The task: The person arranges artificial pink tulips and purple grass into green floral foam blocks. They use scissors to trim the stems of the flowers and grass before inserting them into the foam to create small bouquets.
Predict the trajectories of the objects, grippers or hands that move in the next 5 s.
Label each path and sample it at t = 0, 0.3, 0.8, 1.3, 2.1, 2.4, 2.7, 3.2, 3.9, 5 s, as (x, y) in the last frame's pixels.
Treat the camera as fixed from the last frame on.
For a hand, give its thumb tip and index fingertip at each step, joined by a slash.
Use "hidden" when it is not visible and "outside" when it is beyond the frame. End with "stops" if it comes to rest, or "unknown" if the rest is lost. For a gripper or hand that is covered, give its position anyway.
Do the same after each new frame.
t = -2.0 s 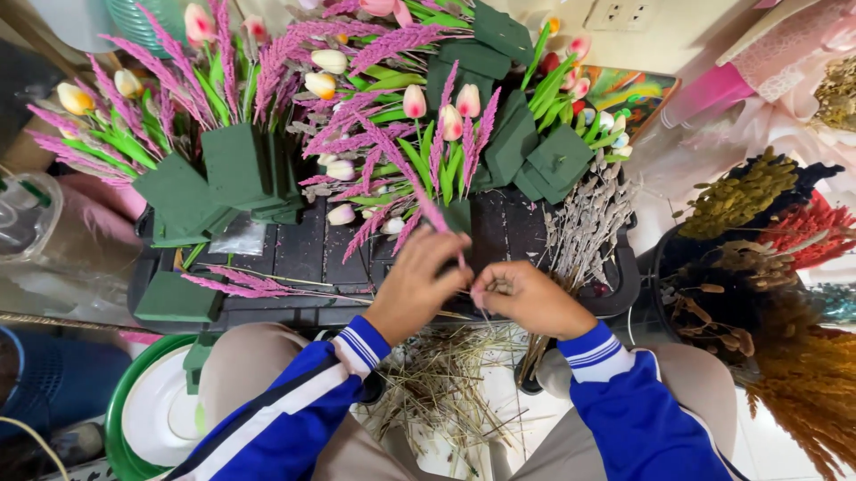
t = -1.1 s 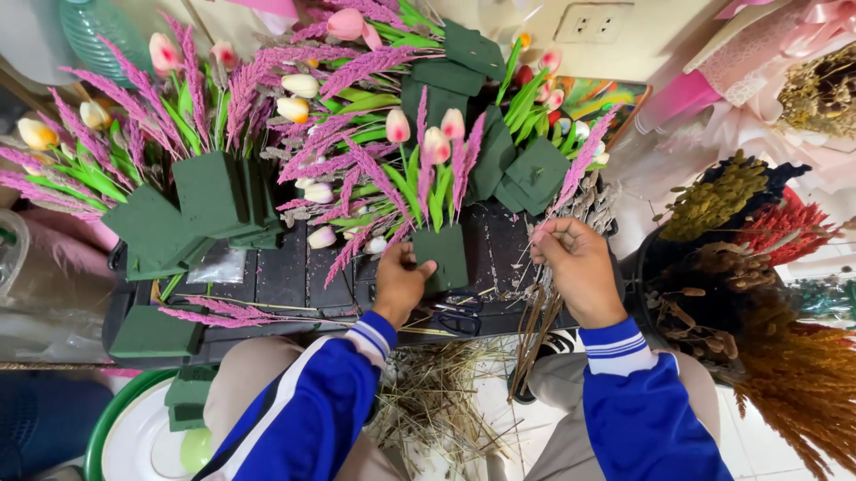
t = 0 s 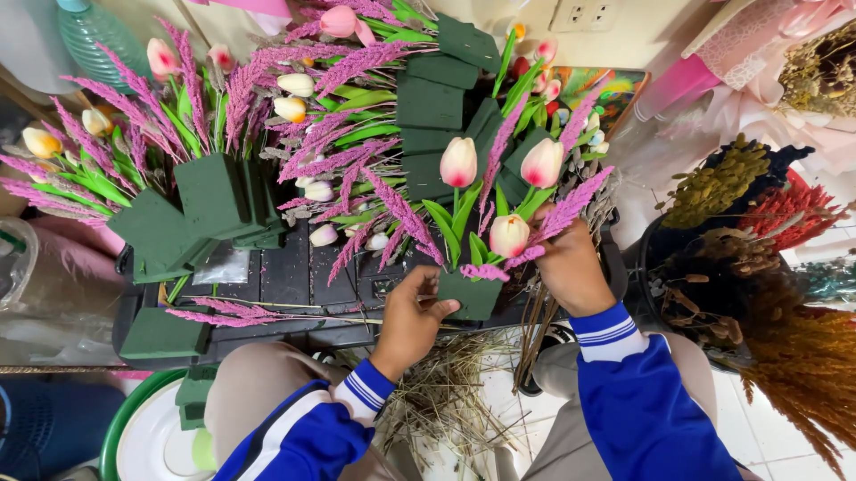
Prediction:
purple grass stem: (568, 210) (552, 181) (558, 195) (555, 182) (581, 175) (576, 221) (572, 209) (591, 223) (578, 211) (578, 214)
right hand: (526, 229)/(529, 230) (507, 233)/(500, 226) (501, 246)/(497, 242) (511, 241)/(501, 230) (542, 228)/(533, 208) (545, 233)/(531, 218) (533, 239)/(520, 238) (534, 251)/(530, 245) (511, 253)/(507, 252) (511, 257)/(510, 255)

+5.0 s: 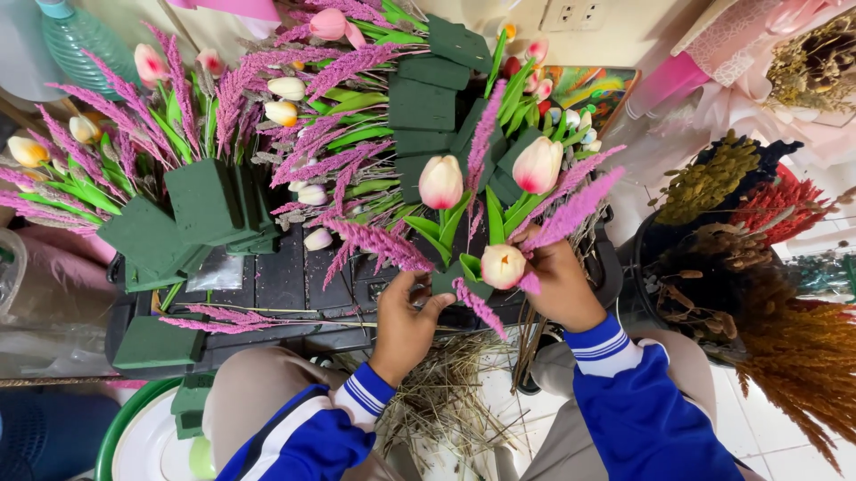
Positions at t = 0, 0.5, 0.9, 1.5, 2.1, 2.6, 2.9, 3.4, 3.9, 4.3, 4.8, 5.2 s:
tulip bouquet in green foam block: (463, 269) (462, 268) (461, 269) (452, 270) (440, 273) (431, 275) (436, 280) (455, 288) (458, 292) (452, 291) (443, 287) (441, 283)
purple grass stem: (571, 214) (575, 229) (543, 202) (500, 168) (473, 175) (451, 148) (443, 196) (508, 186) (508, 190) (460, 189) (455, 194) (389, 207)
left hand: (452, 294)/(437, 276) (447, 293)/(434, 270) (445, 289)/(434, 267) (443, 282)/(448, 244) (422, 270)/(446, 244) (450, 285)/(452, 277) (456, 295)/(457, 286) (466, 302)/(464, 296) (469, 303)/(467, 303) (467, 301)/(467, 304) (466, 297)/(465, 296) (461, 294)/(461, 291)
right hand: (506, 257)/(504, 255) (497, 257)/(493, 250) (509, 242)/(499, 234) (460, 302)/(458, 266) (435, 292)/(457, 268) (446, 277)/(443, 264) (444, 270)/(443, 271) (479, 249)/(474, 257) (471, 243)/(467, 253) (459, 255)/(456, 263) (453, 268)/(451, 273) (461, 266)/(454, 268)

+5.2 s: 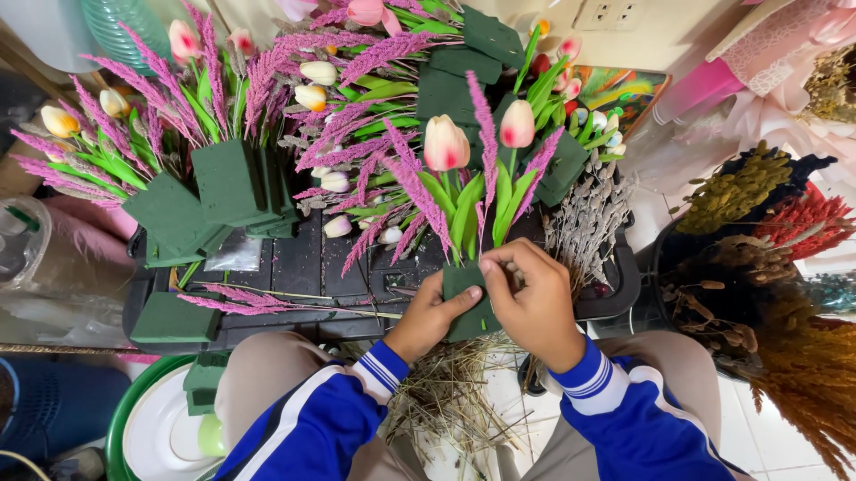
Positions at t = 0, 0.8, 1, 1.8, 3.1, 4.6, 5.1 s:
tulip bouquet in green foam block: (464, 278) (451, 266) (456, 264) (459, 262) (473, 269) (467, 269) (465, 268)
purple grass stem: (421, 198) hidden hidden (534, 168) (594, 217) stops
left hand: (484, 290)/(484, 287) (468, 277)/(461, 248) (478, 302)/(430, 234) (462, 275)/(445, 245) (480, 288)/(467, 254) (474, 285)/(459, 247) (468, 291)/(455, 257)
right hand: (490, 262)/(483, 263) (477, 274)/(471, 255) (454, 284)/(465, 246) (502, 257)/(483, 237) (552, 217)/(551, 210) (540, 233)/(537, 227) (512, 248)/(506, 236)

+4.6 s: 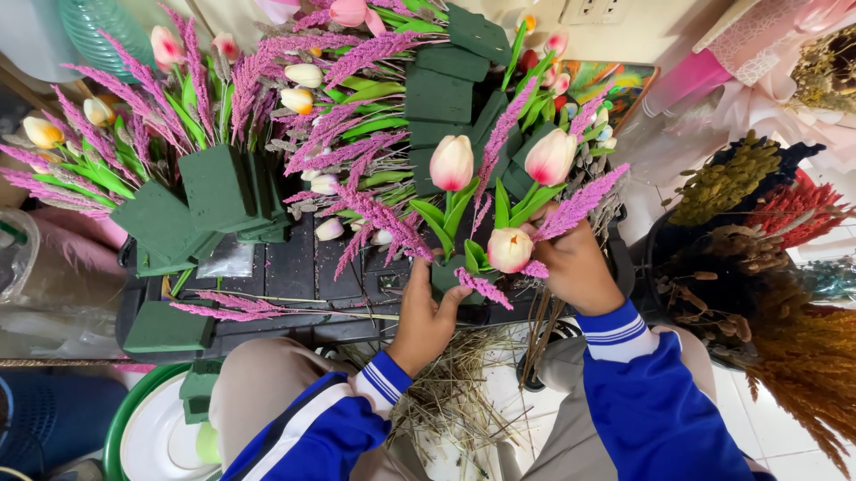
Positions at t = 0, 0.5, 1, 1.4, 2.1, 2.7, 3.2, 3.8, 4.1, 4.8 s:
tulip bouquet in green foam block: (459, 267) (456, 266) (455, 263) (454, 263) (449, 261) (446, 244) (448, 214) stops
purple grass stem: (578, 206) (576, 210) (568, 199) (548, 182) (556, 209) (505, 158) (484, 121) stops
purple grass stem: (238, 302) (238, 302) (238, 302) (238, 302) (238, 302) (238, 302) (238, 302) (238, 302) (238, 302) (253, 261)
left hand: (466, 283)/(450, 245) (460, 290)/(447, 256) (461, 284)/(447, 249) (459, 279)/(445, 259) (436, 288)/(424, 255) (447, 257)/(421, 230) (436, 265)/(401, 234) (365, 281)/(361, 276) (307, 307)/(308, 303) (307, 282)/(309, 272)
right hand: (530, 229)/(527, 223) (502, 245)/(495, 233) (509, 242)/(504, 240) (506, 239)/(491, 227) (498, 265)/(478, 248) (462, 266)/(463, 236) (467, 238)/(468, 225) (472, 285)/(476, 274) (469, 314)/(463, 297) (494, 304)/(478, 270)

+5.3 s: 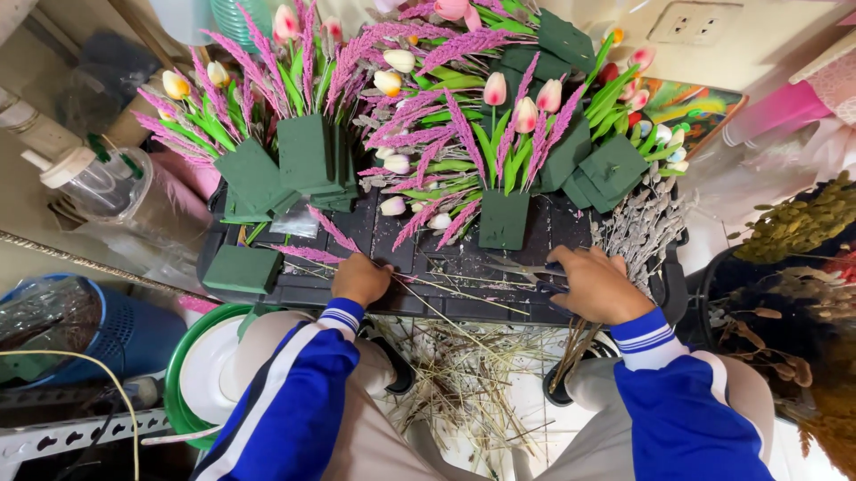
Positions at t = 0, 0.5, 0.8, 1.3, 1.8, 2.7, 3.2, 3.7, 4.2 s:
purple grass stem: (337, 234) (339, 232) (339, 232) (339, 232) (339, 232) (339, 232) (340, 238) (370, 231) (460, 194)
dark-handled scissors: (538, 274) (548, 280) (557, 281) (584, 270) (577, 277) (559, 281) (547, 285) (542, 309) (542, 310)
left hand: (390, 269)/(370, 271) (445, 272)/(449, 269) (441, 263)/(445, 262) (443, 293)/(443, 294) (394, 294)/(379, 299) (368, 262)/(360, 276) (381, 266)/(379, 277) (416, 284)/(421, 289) (474, 256)/(470, 260)
right hand: (555, 301)/(552, 262) (568, 304)/(561, 271) (580, 302)/(572, 269) (600, 295)/(597, 260) (594, 302)/(591, 269) (570, 305)/(565, 273) (568, 309)/(560, 275) (562, 322)/(545, 298) (560, 325)/(546, 301)

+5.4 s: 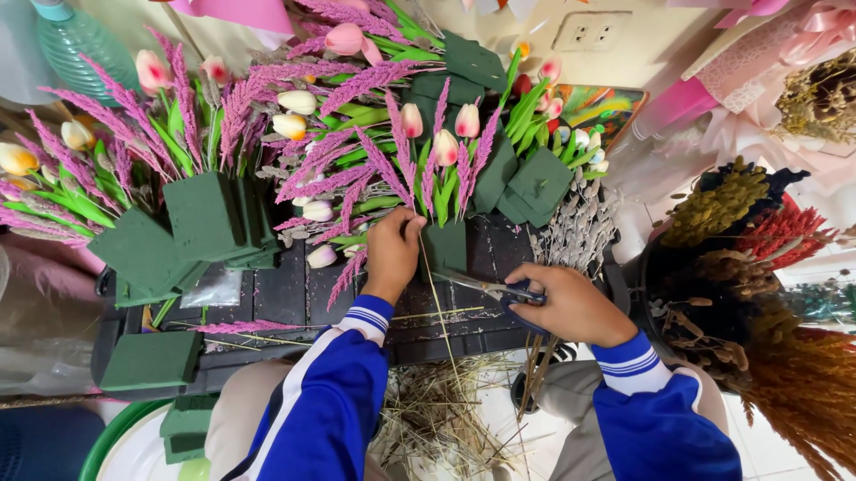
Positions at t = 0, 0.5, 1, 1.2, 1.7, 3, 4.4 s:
tulip bouquet in green foam block: (444, 232) (444, 232) (444, 232) (444, 232) (444, 232) (438, 282) (437, 284)
purple grass stem: (483, 147) (483, 147) (483, 147) (483, 147) (483, 147) (501, 190) (501, 192)
purple grass stem: (401, 150) (406, 149) (407, 148) (392, 158) (434, 181) (321, 146) (334, 144)
dark-handled scissors: (495, 290) (488, 281) (481, 300) (479, 310) (472, 336) stops
left hand: (421, 218)/(420, 224) (422, 219)/(420, 226) (418, 222)/(418, 230) (414, 228)/(412, 238) (450, 275)/(449, 281) (375, 231)/(381, 236) (378, 234)/(384, 249)
right hand: (520, 307)/(506, 282) (509, 296)/(498, 272) (506, 312)/(490, 294) (494, 323)/(480, 302) (462, 287)/(451, 289) (461, 300)/(464, 278) (459, 298)/(464, 277)

